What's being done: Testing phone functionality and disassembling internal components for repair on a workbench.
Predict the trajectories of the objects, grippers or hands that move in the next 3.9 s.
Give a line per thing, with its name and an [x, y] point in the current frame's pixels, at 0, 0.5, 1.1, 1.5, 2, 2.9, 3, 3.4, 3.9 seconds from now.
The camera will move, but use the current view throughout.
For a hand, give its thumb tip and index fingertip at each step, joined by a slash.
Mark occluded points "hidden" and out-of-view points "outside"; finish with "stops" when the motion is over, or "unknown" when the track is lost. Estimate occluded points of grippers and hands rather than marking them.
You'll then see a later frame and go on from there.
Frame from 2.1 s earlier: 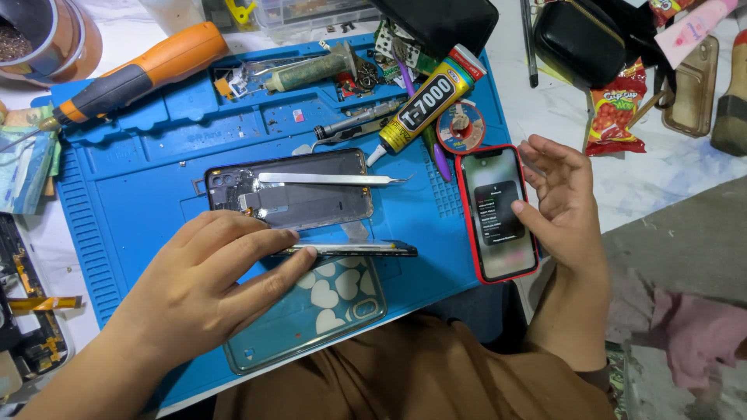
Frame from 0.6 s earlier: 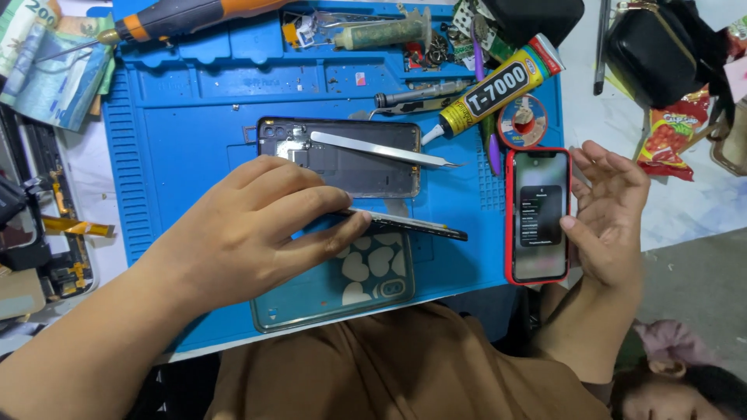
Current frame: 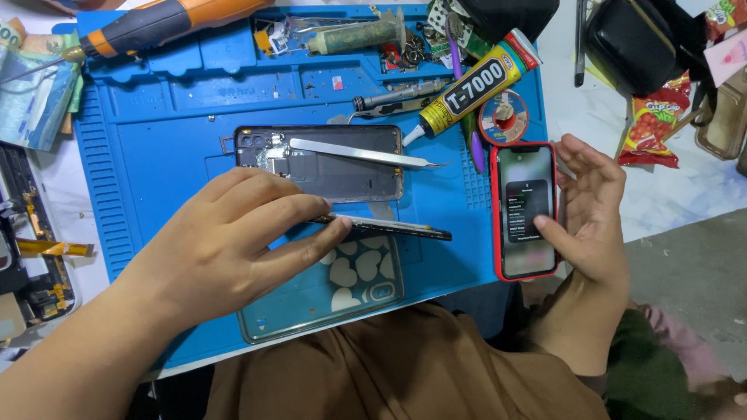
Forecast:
phone body with cracked screen: [373, 224] [374, 226] [372, 227] [374, 226] [375, 224] [374, 232] [373, 233] [364, 252] [365, 262]
smartphone in red case: [524, 211] [525, 212] [525, 210] [525, 211] [525, 210] [526, 214] [528, 212] [525, 192] [529, 192]
left hand: [321, 222]/[346, 221] [325, 225]/[347, 223] [326, 226]/[344, 224] [321, 222]/[344, 225] [320, 223]/[347, 220] [324, 230]/[346, 228] [323, 231]/[345, 230] [314, 258]/[330, 252] [315, 280]/[334, 259]
right hand: [540, 216]/[581, 155] [545, 227]/[577, 162] [578, 178]/[583, 151] [544, 213]/[576, 154] [543, 207]/[577, 155] [544, 189]/[517, 157] [547, 179]/[510, 144] [533, 201]/[503, 161] [555, 193]/[505, 219]

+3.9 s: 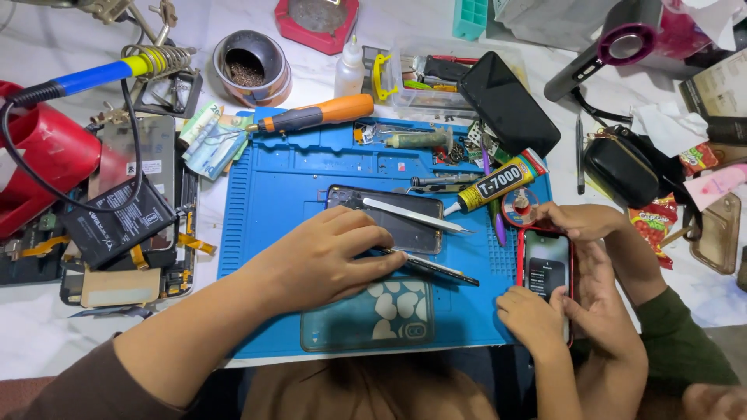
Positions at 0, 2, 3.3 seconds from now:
phone body with cracked screen: [423, 265] [418, 269] [438, 267]
right hand: [569, 279]/[523, 296] [649, 286]/[656, 287] [443, 206]/[440, 204]

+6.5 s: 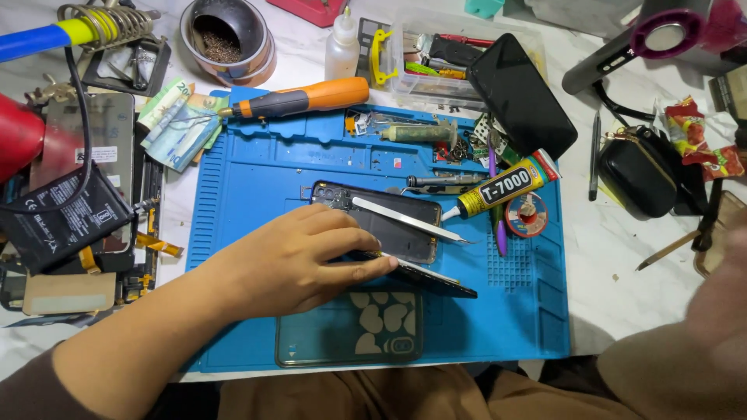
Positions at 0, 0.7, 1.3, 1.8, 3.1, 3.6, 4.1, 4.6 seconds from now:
phone body with cracked screen: [414, 272] [421, 257] [418, 261] [413, 261] [415, 261] [420, 263] [420, 266] [413, 266]
blue phone back cover: [376, 224] [376, 224] [376, 224] [376, 224] [410, 251] [417, 264] [412, 269] [404, 261]
metal tweezers: [409, 220] [404, 212] [465, 156] [453, 160] [430, 204] stops
left hand: [359, 276]/[395, 263] [366, 250]/[391, 237] [379, 252]/[374, 253] [376, 253]/[370, 252] [377, 251]/[356, 259] [380, 249]/[361, 259] [378, 252]/[362, 247] [375, 252]/[360, 244]
right hand: [743, 272]/[738, 259] [411, 233]/[417, 213] [490, 177]/[483, 170] [472, 181]/[476, 172] [476, 260]/[469, 252] [477, 294]/[466, 277] [469, 287]/[455, 282] [445, 274]/[435, 255]

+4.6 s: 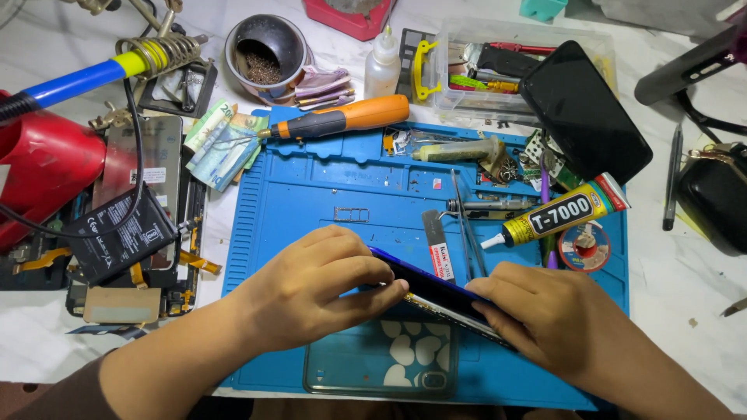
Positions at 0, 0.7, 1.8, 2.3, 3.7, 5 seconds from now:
blue phone back cover: [438, 288] [433, 303] [437, 307] [436, 305] [431, 309] [439, 309]
left hand: [403, 292]/[387, 284] [407, 291]/[381, 298] [402, 297]/[403, 275] [400, 296]/[396, 275] [394, 291]/[383, 283] [392, 284]/[372, 290]
right hand: [482, 310]/[472, 287] [495, 351]/[472, 302] [515, 347]/[476, 311] [523, 349]/[480, 308] [515, 360]/[471, 314] [499, 356]/[523, 349]

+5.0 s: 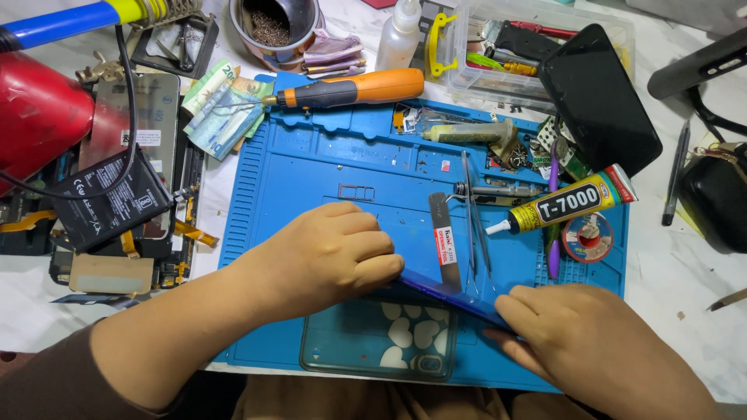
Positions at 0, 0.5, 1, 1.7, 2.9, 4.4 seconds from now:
phone body with cracked screen: [444, 297] [445, 293] [443, 291] [445, 282] [458, 242] [427, 219]
blue phone back cover: [444, 292] [445, 289] [443, 286] [449, 257] [464, 206] [430, 176]
left hand: [399, 263]/[378, 268] [392, 252]/[371, 267] [384, 249]/[363, 268] [393, 290]/[397, 254] [384, 264]/[397, 223] [375, 211]/[374, 192]
right hand: [497, 341]/[522, 334] [486, 323]/[516, 317] [484, 320]/[516, 310] [494, 313]/[522, 318] [510, 264]/[524, 274] [492, 265]/[489, 204]

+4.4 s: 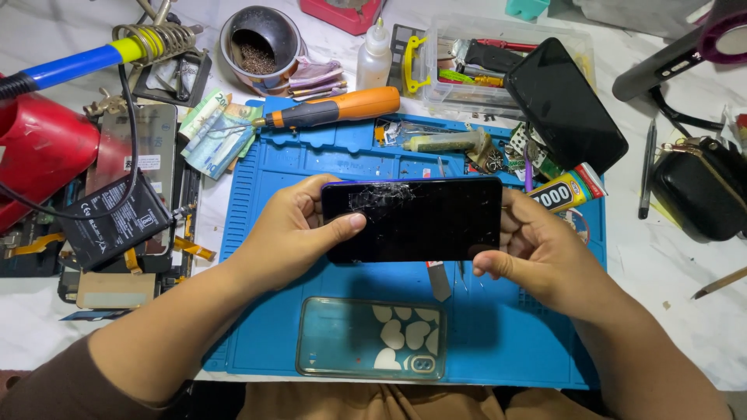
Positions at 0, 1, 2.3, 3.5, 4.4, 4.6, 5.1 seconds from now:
phone body with cracked screen: [412, 220] [424, 240] [416, 285] [418, 313] [433, 304] [432, 304] [433, 333]
blue phone back cover: [412, 181] [427, 224] [416, 278] [418, 305] [433, 298] [432, 298] [430, 319]
left hand: [362, 215]/[361, 198] [370, 239]/[364, 223] [366, 260]/[387, 262] [382, 296]/[398, 301] [397, 320]/[394, 288] [385, 304]/[386, 282] [379, 342]/[385, 316]
right hand: [474, 260]/[469, 204] [460, 256]/[487, 267] [446, 299]/[494, 301] [428, 330]/[460, 320] [471, 314]/[462, 288] [455, 312]/[454, 288] [466, 340]/[460, 307]

